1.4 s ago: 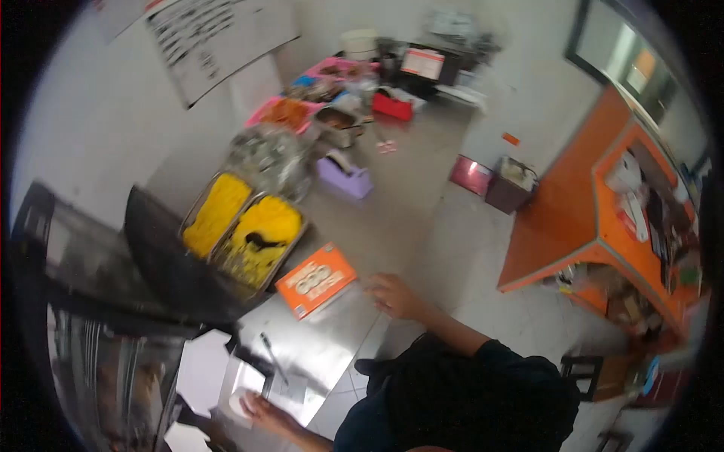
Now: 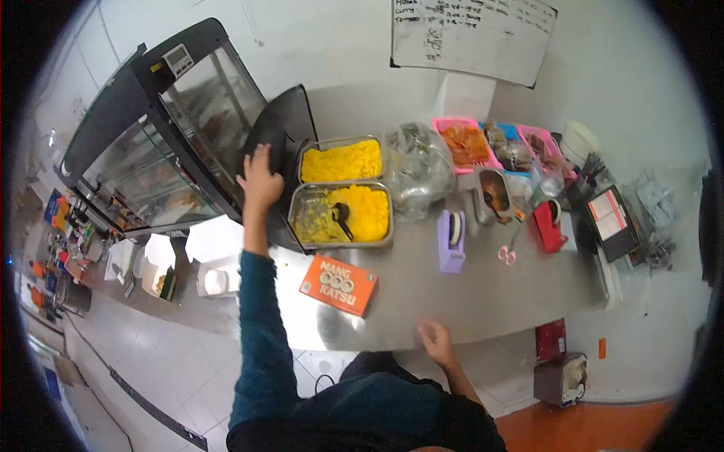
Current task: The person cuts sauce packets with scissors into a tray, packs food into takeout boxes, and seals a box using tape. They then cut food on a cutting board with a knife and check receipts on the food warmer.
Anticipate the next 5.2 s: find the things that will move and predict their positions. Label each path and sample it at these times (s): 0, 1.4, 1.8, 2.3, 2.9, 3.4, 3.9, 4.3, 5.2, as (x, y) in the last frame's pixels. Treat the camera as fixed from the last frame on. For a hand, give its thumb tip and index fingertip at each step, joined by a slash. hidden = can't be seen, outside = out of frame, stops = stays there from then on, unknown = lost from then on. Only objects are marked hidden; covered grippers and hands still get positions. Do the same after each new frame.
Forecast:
dark transparent food warmer lid: (275, 158) (336, 194) stops
strip of clear tape: hidden hidden hidden hidden (446, 274) (439, 271) (432, 266) (411, 271) (376, 245)
left hand: (278, 176)/(269, 147) (453, 243)/(453, 250) (452, 242)/(453, 248) (454, 241)/(451, 249) (445, 285)/(442, 284) (436, 272)/(434, 270) (427, 275)/(428, 277) (411, 284)/(414, 282) (360, 261)/(368, 252)
right hand: (422, 330)/(424, 319) (452, 266)/(460, 251) (452, 267)/(460, 252) (453, 267)/(460, 252) (458, 266)/(466, 254) (451, 270)/(466, 261) (439, 282)/(443, 271) (416, 274)/(416, 269) (385, 255)/(391, 238)

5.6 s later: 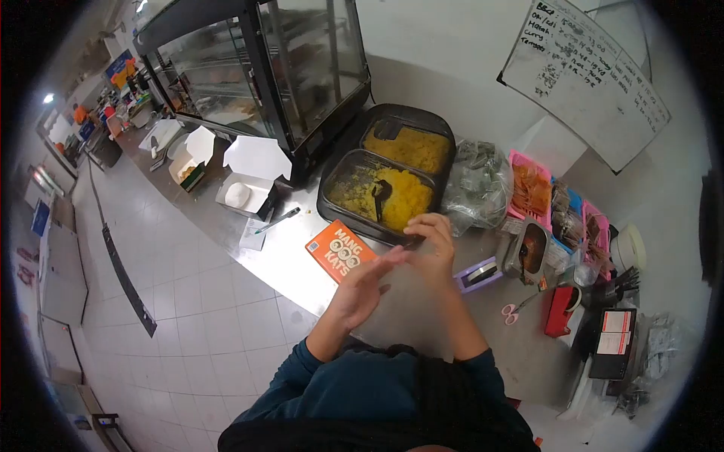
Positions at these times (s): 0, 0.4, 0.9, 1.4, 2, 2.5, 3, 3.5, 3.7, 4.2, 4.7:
strip of clear tape: (408, 245) (406, 264) (376, 252) hidden hidden hidden hidden hidden hidden hidden hidden
left hand: (378, 260)/(400, 258) (382, 273)/(405, 270) (370, 267)/(375, 246) (371, 278)/(368, 266) (358, 281)/(356, 261) (321, 254)/(363, 240) (336, 255)/(382, 245) (352, 309)/(350, 298) (313, 326)/(308, 322) (185, 339)/(190, 341) (128, 290)/(132, 295)
right hand: (395, 252)/(410, 231) (409, 264)/(408, 256) (380, 254)/(382, 247) (383, 264)/(378, 252) (375, 269)/(380, 250) (371, 253)/(376, 233) (382, 253)/(387, 238) (344, 298)/(338, 290) (304, 316)/(299, 311) (193, 336)/(190, 336) (138, 290)/(137, 297)

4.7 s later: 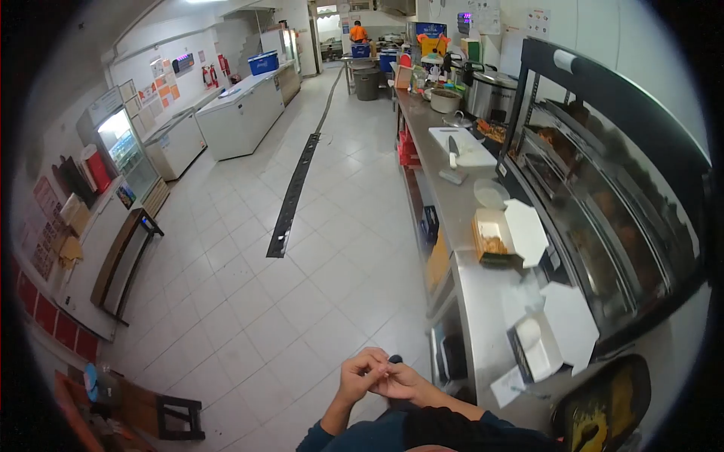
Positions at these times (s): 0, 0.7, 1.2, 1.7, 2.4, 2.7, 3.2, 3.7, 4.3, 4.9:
white-handled kitchen knife: (452, 150) (452, 150) (452, 150) (452, 150) (452, 150) (453, 153) (463, 132) (460, 128) (456, 141) (455, 138)
left hand: (384, 364)/(381, 373) (364, 185)/(371, 190) (389, 135)/(393, 139) (421, 112)/(425, 117) (447, 119)/(458, 120) (446, 125)/(458, 123) (443, 123)/(449, 121) (444, 118)/(445, 117) (441, 128)/(446, 125) (436, 128)/(441, 122)
right hand: (386, 362)/(369, 358) (369, 185)/(369, 179) (391, 136)/(393, 133) (423, 113)/(425, 111) (451, 126)/(458, 126) (451, 152)/(460, 151) (446, 129)/(453, 127) (446, 124)/(451, 122) (463, 135)/(463, 135) (450, 136)/(451, 136)

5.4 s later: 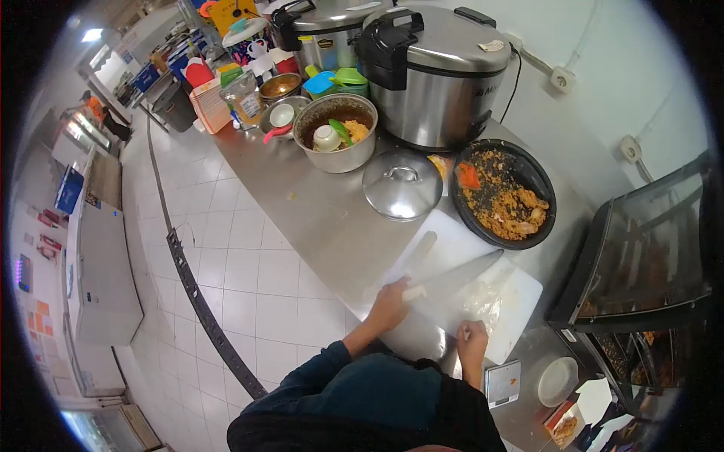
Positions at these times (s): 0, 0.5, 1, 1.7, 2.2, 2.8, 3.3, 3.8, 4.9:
clear plastic glove: (484, 303) (516, 319) (505, 324) (540, 231) hidden hidden hidden hidden hidden
left hand: (410, 304)/(410, 279) (482, 314)/(480, 287) (492, 343)/(500, 325) (501, 293)/(500, 275) (444, 260)/(431, 241) (416, 258)/(405, 242) (415, 262)/(405, 246) (425, 263)/(419, 248) (422, 260)/(418, 248)
right hand: (463, 329)/(464, 326) (509, 350)/(510, 351) (497, 337)/(496, 328) (539, 222)/(539, 209) (524, 204)/(527, 184) (513, 211)/(524, 190) (534, 199)/(537, 198) (527, 194)/(529, 190) (519, 197)/(520, 188)

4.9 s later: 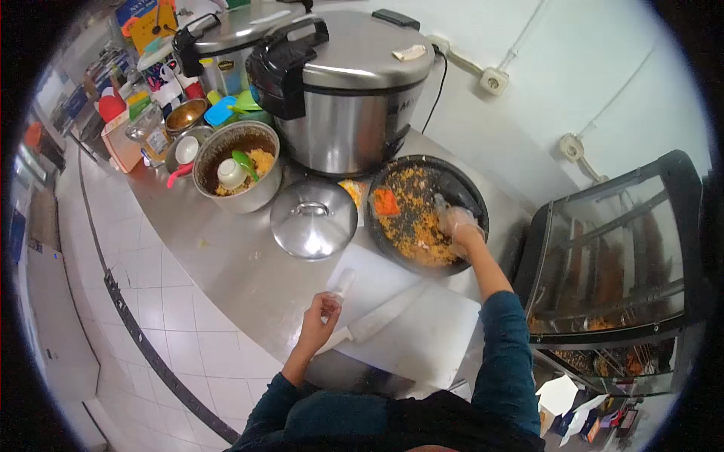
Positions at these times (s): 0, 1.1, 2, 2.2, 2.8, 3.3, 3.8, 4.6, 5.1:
orange sauce packet: (386, 202) (386, 202) (386, 202) (386, 202) (386, 202) (386, 202) (386, 202) (380, 198) (427, 203)
left hand: (339, 309)/(333, 297) (318, 322)/(313, 309) (328, 325)/(324, 313) (332, 327)/(329, 314) (337, 327)/(334, 314) (364, 302)/(362, 285) (342, 309)/(338, 294) (303, 297)/(296, 284) (290, 292)/(285, 280)
right hand: (445, 221)/(445, 209) (452, 239)/(453, 229) (465, 223)/(466, 223) (461, 231)/(464, 230) (465, 230)/(467, 226) (475, 216)/(471, 219) (420, 199)/(423, 193) (382, 197)/(378, 183) (420, 213)/(417, 207)

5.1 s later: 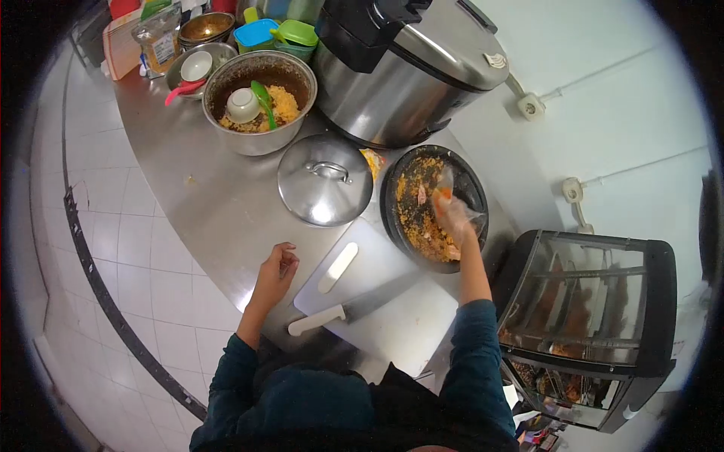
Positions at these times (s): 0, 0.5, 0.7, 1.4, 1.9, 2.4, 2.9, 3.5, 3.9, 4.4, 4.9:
smashed fried chicken: (446, 240) (446, 240) (446, 240) (446, 240) (462, 240) (452, 240) (453, 233) stops
orange sauce packet: (441, 198) (430, 197) (433, 196) (406, 177) (406, 185) stops
small piece of chicken: (422, 194) (422, 194) (422, 194) (422, 194) (422, 194) (422, 194) (422, 194) (422, 194) (422, 194) (426, 190) (456, 179)
left hand: (296, 263)/(293, 248) (298, 260)/(296, 246) (300, 260)/(299, 245) (306, 259)/(305, 243) (328, 265)/(328, 248) (319, 265)/(319, 248) (340, 274)/(340, 258) (333, 276)/(335, 259) (316, 262)/(315, 235) (299, 236)/(297, 211) (313, 239)/(310, 215)
right hand: (435, 207)/(434, 201) (431, 205)/(430, 204) (432, 200)/(432, 199) (421, 201)/(433, 184) (459, 202)/(460, 200) (449, 209)/(452, 199) (469, 231)/(468, 236) (473, 216)/(471, 210) (450, 193)/(451, 180) (436, 189)/(435, 186) (464, 189)/(462, 188)

